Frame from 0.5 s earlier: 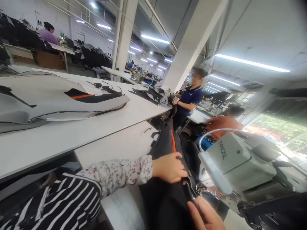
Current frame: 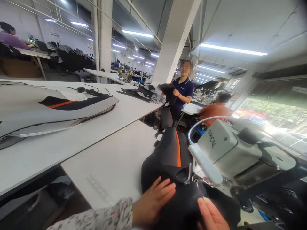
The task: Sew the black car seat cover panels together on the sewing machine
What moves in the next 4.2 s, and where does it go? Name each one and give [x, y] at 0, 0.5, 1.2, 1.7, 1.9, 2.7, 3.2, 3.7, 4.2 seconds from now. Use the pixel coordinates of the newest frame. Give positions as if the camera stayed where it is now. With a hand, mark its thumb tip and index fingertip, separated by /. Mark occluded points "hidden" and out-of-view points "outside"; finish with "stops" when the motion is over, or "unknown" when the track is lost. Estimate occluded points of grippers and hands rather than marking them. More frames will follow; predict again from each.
black car seat cover with orange stripe: [175, 182] [176, 194] [186, 218] [186, 219] [189, 224] stops
left hand: [166, 208]/[176, 190] [171, 205]/[182, 196] [178, 196]/[186, 191] [180, 189]/[186, 185] [184, 200]/[191, 194] [185, 196]/[191, 195] [185, 199]/[192, 196] [185, 199]/[192, 196] [184, 201]/[185, 204]

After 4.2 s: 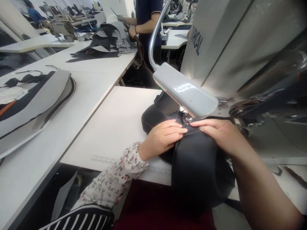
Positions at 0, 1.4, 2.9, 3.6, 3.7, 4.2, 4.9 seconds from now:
black car seat cover with orange stripe: [191, 150] [196, 150] [180, 140] [188, 144] [187, 142] [180, 149] [176, 149]
blue-handled thread snips: hidden [254, 167] [237, 155] [213, 141] [230, 150] [285, 180] [282, 183]
left hand: [181, 138]/[182, 140] [222, 153]/[207, 136] [205, 154]/[210, 131] [203, 158]/[216, 141] [207, 170]/[219, 157] [154, 152]/[162, 157] [154, 123]/[150, 122]
right hand: [201, 127]/[192, 125] [252, 173]/[242, 161] [226, 150]/[225, 136] [212, 144]/[205, 135] [223, 149]/[218, 138] [280, 184]/[288, 178] [217, 137]/[213, 131]

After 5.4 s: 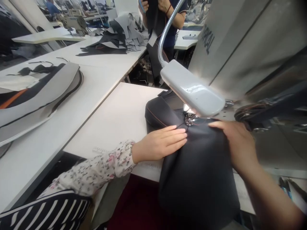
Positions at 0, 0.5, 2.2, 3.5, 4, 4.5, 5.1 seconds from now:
black car seat cover with orange stripe: [192, 157] [198, 161] [191, 147] [196, 150] [201, 146] [197, 141] [188, 138]
right hand: [215, 133]/[207, 127] [208, 145]/[198, 143] [224, 160]/[195, 155] [216, 149]/[197, 143] [216, 137]/[202, 132] unknown

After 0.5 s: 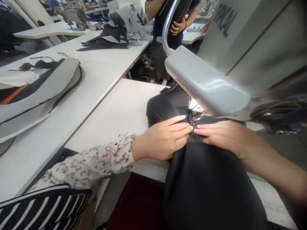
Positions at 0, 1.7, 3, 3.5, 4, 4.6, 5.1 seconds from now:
black car seat cover with orange stripe: [201, 163] [195, 148] [200, 152] [206, 147] [201, 141] [192, 139] [193, 138]
right hand: [213, 146]/[202, 143] [231, 164]/[200, 157] [221, 150]/[201, 143] [222, 138]/[206, 132] unknown

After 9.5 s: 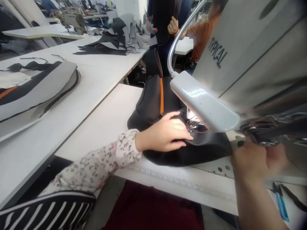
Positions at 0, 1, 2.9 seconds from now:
black car seat cover with orange stripe: [173, 125] [168, 123] [171, 132]
left hand: [186, 143]/[191, 140] [185, 141]/[192, 140] [161, 137]/[157, 129]

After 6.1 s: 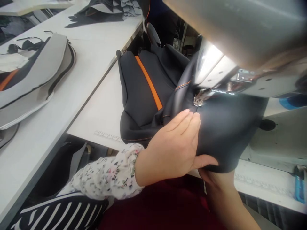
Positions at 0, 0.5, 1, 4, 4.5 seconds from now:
black car seat cover with orange stripe: [187, 105] [185, 104] [179, 101] [168, 90] [167, 89]
left hand: [217, 166]/[201, 122] [208, 160]/[205, 124] [206, 144]/[211, 119] [195, 123]/[204, 121] [194, 118]/[209, 117]

